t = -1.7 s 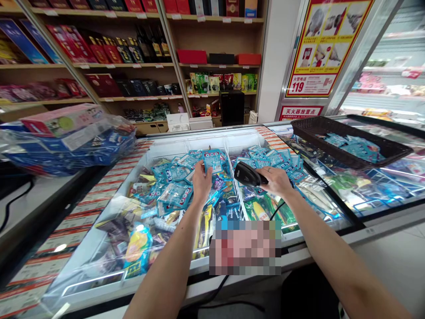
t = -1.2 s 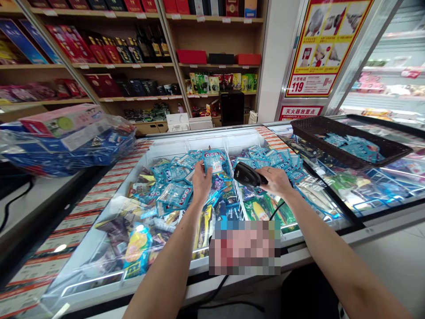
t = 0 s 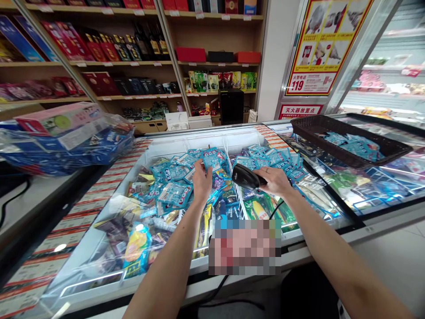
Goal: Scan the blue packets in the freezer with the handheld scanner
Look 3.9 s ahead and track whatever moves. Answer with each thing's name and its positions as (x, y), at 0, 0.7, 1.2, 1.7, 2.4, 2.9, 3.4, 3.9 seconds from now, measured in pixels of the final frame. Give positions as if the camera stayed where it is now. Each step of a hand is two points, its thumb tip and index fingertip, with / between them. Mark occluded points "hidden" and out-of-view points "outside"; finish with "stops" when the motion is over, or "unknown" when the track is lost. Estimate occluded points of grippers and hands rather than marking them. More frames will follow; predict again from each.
black handheld barcode scanner: (246, 176) (237, 166) (243, 160) (241, 163) (240, 164) (243, 161) stops
blue packet: hidden hidden hidden hidden (236, 183) (236, 181) (229, 182) (215, 171)
left hand: (212, 167)/(206, 161) (203, 168)/(199, 156) (230, 181)/(231, 174) (242, 185)/(241, 175) (244, 183)/(241, 177) (244, 189)/(236, 175) (232, 178)/(229, 177) (216, 167)/(210, 164)
right hand: (258, 181)/(253, 175) (247, 175)/(242, 162) (252, 169)/(250, 159) (250, 169)/(248, 161) (250, 170)/(248, 162) (253, 169)/(251, 160) stops

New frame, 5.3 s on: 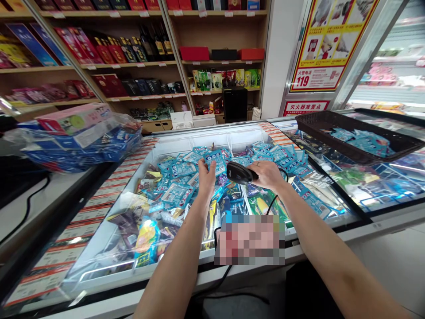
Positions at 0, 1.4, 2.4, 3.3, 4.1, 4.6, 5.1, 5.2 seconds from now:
black handheld barcode scanner: (240, 173) (249, 161) (244, 168) (243, 170) (249, 161) stops
blue packet: hidden (231, 171) (221, 158) (219, 157) (213, 161) hidden hidden hidden
left hand: (215, 161)/(209, 159) (234, 174)/(231, 173) (216, 163)/(215, 162) (214, 162)/(212, 163) (211, 167)/(206, 156) (226, 170)/(228, 163) (236, 175)/(231, 169) (235, 175)/(231, 165)
right hand: (251, 177)/(247, 171) (257, 168)/(257, 160) (253, 173)/(251, 167) (253, 175)/(250, 168) (256, 167)/(257, 160) stops

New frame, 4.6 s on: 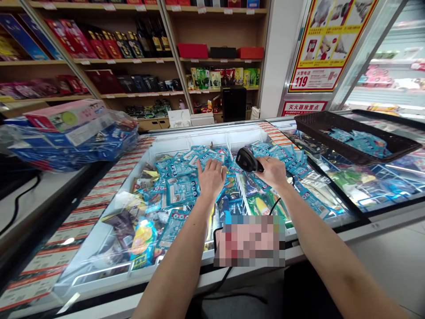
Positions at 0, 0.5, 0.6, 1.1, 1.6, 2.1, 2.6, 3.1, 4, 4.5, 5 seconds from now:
black handheld barcode scanner: (248, 161) (247, 161) (247, 162) (244, 167) (243, 167) (244, 165) (253, 156) (255, 153) stops
blue packet: hidden (233, 170) (233, 170) (225, 162) (224, 161) (224, 159) (220, 159) hidden hidden hidden hidden
blue packet: hidden hidden hidden hidden hidden hidden hidden hidden (243, 171) (241, 164) (239, 160)
left hand: (226, 170)/(227, 162) (235, 175)/(230, 169) (235, 175)/(231, 165) (226, 169)/(223, 157) (223, 168)/(223, 157) (223, 168)/(222, 157) (225, 172)/(232, 169) (253, 189)/(259, 180) (242, 175)/(243, 170) (242, 163)/(239, 160) (243, 166)/(236, 158)

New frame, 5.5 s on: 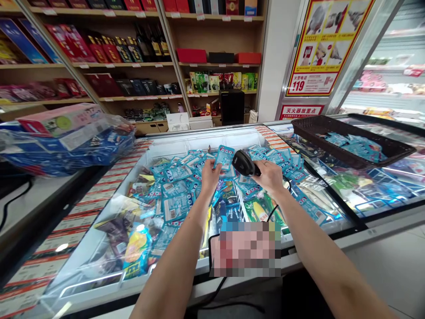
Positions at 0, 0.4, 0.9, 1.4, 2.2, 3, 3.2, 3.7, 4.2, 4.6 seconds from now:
black handheld barcode scanner: (245, 164) (240, 172) (240, 172) (243, 167) (248, 162) (250, 161) (249, 161) (250, 162) (250, 160) (254, 162)
blue packet: (224, 158) (215, 156) (214, 156) (216, 155) (213, 165) hidden hidden hidden hidden hidden
left hand: (222, 165)/(218, 163) (213, 162)/(210, 159) (213, 162)/(210, 159) (214, 161)/(210, 158) (226, 171)/(227, 167) (218, 172)/(220, 164) (218, 172)/(220, 168) (209, 172)/(207, 171) (216, 171)/(212, 176) (244, 176)/(234, 177)
right hand: (253, 171)/(253, 165) (249, 177)/(248, 170) (249, 177)/(248, 172) (252, 173)/(251, 167) (256, 169)/(256, 164) (257, 168)/(258, 163) (257, 168)/(258, 163) (257, 169)/(258, 164) (257, 169)/(259, 162) (260, 170)/(262, 164)

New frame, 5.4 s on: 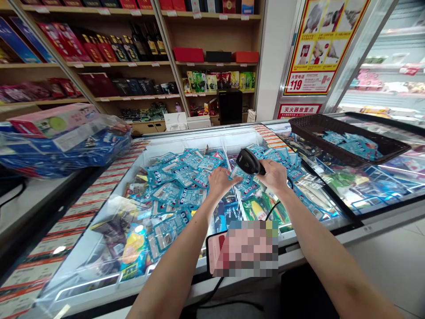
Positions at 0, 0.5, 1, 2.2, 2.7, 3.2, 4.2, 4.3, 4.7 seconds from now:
black handheld barcode scanner: (250, 162) (243, 171) (241, 173) (239, 172) (247, 164) (250, 160) (242, 171) stops
blue packet: (237, 175) (222, 162) (220, 162) (221, 163) (209, 164) hidden hidden hidden hidden
blue packet: hidden hidden hidden hidden (245, 185) (245, 184) (222, 163) stops
left hand: (241, 178)/(230, 176) (218, 166)/(215, 155) (215, 165)/(212, 158) (215, 164)/(213, 156) (205, 165)/(200, 154) (243, 183)/(234, 176) (222, 169)/(214, 155) (222, 168)/(218, 162) (222, 167)/(219, 172)
right hand: (257, 170)/(258, 164) (252, 175)/(251, 170) (250, 177)/(248, 171) (250, 176)/(246, 170) (256, 171)/(255, 165) (259, 168)/(259, 163) (253, 176)/(249, 169) stops

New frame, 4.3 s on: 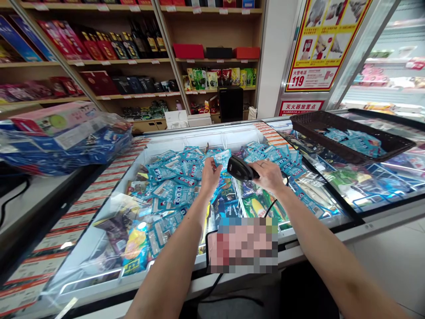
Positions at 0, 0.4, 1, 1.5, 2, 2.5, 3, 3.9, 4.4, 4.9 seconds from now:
black handheld barcode scanner: (241, 168) (240, 169) (240, 169) (240, 169) (239, 165) (240, 161) (248, 167) (308, 135) (298, 136) (276, 131)
blue packet: (221, 159) (221, 160) (221, 160) (221, 159) (211, 156) hidden hidden hidden hidden hidden
bunch of blue packets: (278, 157) (278, 157) (278, 157) (278, 157) (278, 157) (278, 157) (278, 157) (271, 155) (269, 158) (261, 184)
left hand: (222, 166)/(217, 159) (222, 165)/(218, 170) (222, 165)/(217, 170) (221, 165)/(218, 169) (215, 161)/(205, 149) (208, 206)/(207, 189) (202, 188)/(207, 180) (282, 164)/(277, 144) (284, 163)/(279, 148) (277, 183)/(272, 162)
right hand: (252, 174)/(248, 166) (251, 174)/(247, 167) (251, 173)/(248, 167) (251, 173)/(248, 167) (250, 170)/(246, 162) (252, 167)/(248, 159) (262, 174)/(257, 165) (305, 145)/(304, 149) (297, 143)/(295, 149) (273, 140)/(274, 144)

